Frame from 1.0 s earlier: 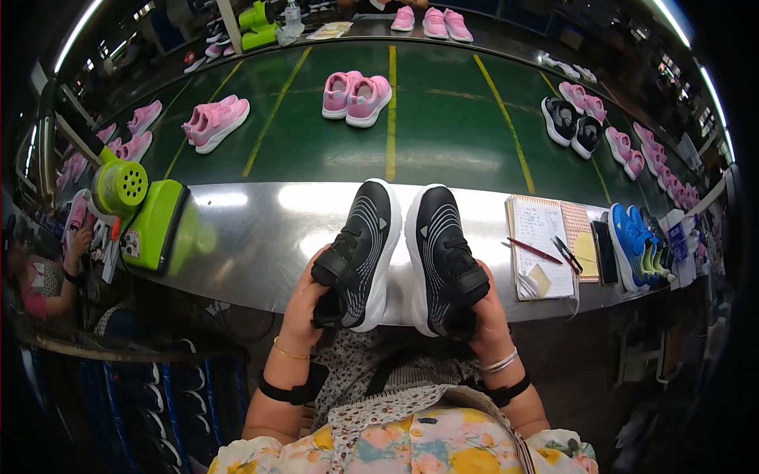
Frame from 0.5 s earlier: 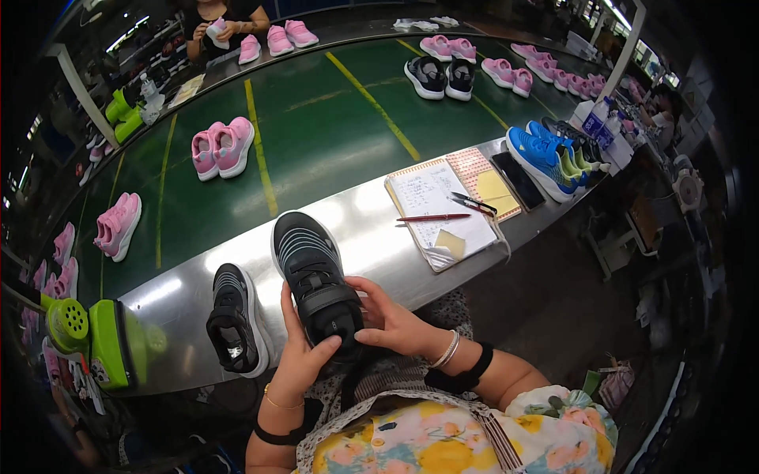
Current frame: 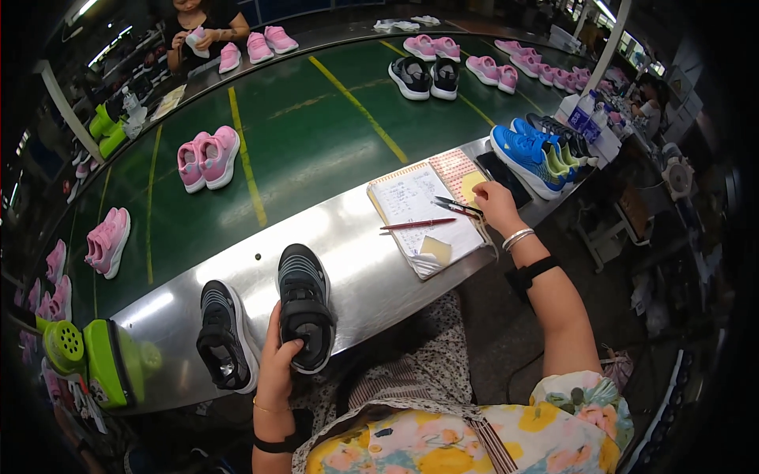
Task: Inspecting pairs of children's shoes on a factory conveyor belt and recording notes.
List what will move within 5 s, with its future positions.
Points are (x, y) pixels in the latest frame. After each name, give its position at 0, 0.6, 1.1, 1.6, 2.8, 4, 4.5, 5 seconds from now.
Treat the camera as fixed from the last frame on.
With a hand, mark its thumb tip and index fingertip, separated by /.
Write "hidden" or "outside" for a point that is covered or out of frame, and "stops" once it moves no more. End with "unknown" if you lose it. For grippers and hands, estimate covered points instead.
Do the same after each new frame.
black sneaker with white stripes and sole: (226, 337) (226, 337) (226, 337) (226, 337) (221, 332) (230, 309) (228, 316) (223, 316)
black sneaker with white stripes and sole: (305, 306) (303, 310) (300, 312) (315, 336) (251, 324) (236, 321) (233, 323) (229, 323)
small red and white sticker: hidden hidden hidden (390, 245) (245, 258) stops
left hand: (297, 347)/(286, 301) (296, 351)/(281, 305) (297, 361)/(279, 311) (298, 395)/(294, 339) (247, 398)/(223, 372) (272, 362)/(247, 356) (266, 366)/(242, 357) (263, 367)/(239, 357)
right hand: (477, 198)/(476, 190) (463, 192)/(464, 190) (461, 188)/(462, 187) (374, 262)/(365, 257) (296, 366)/(281, 325) (279, 245)/(282, 212) (269, 250)/(279, 216) (266, 252)/(277, 218)

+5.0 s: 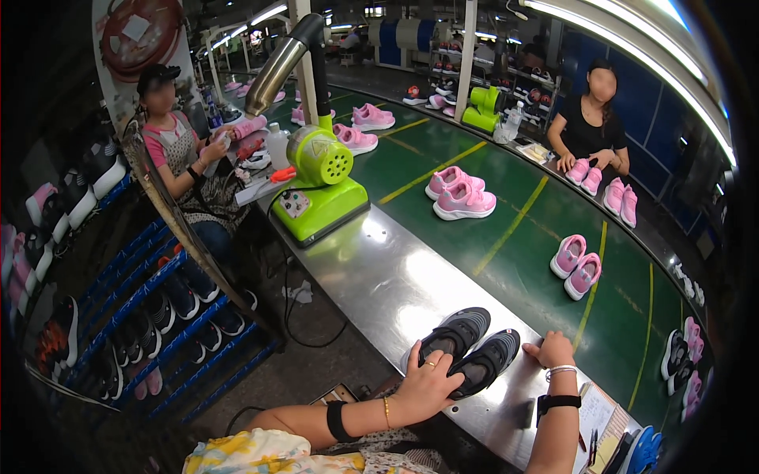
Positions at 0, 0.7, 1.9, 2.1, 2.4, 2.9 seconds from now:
black sneaker with white stripes and sole: (452, 335) (450, 334) (344, 287) (233, 294) (133, 289) (121, 288)
black sneaker with white stripes and sole: (484, 363) (482, 360) (376, 323) (256, 312) (149, 293) (138, 267)
left hand: (451, 403)/(456, 382) (449, 400)/(454, 380) (348, 369)/(337, 342) (250, 351)/(232, 327) (154, 311)/(133, 295) (147, 283)/(129, 263)
right hand: (523, 349)/(549, 341) (521, 347)/(546, 340) (525, 334)/(549, 327) (526, 332)/(549, 325) (530, 332)/(551, 325) (534, 331)/(554, 327)

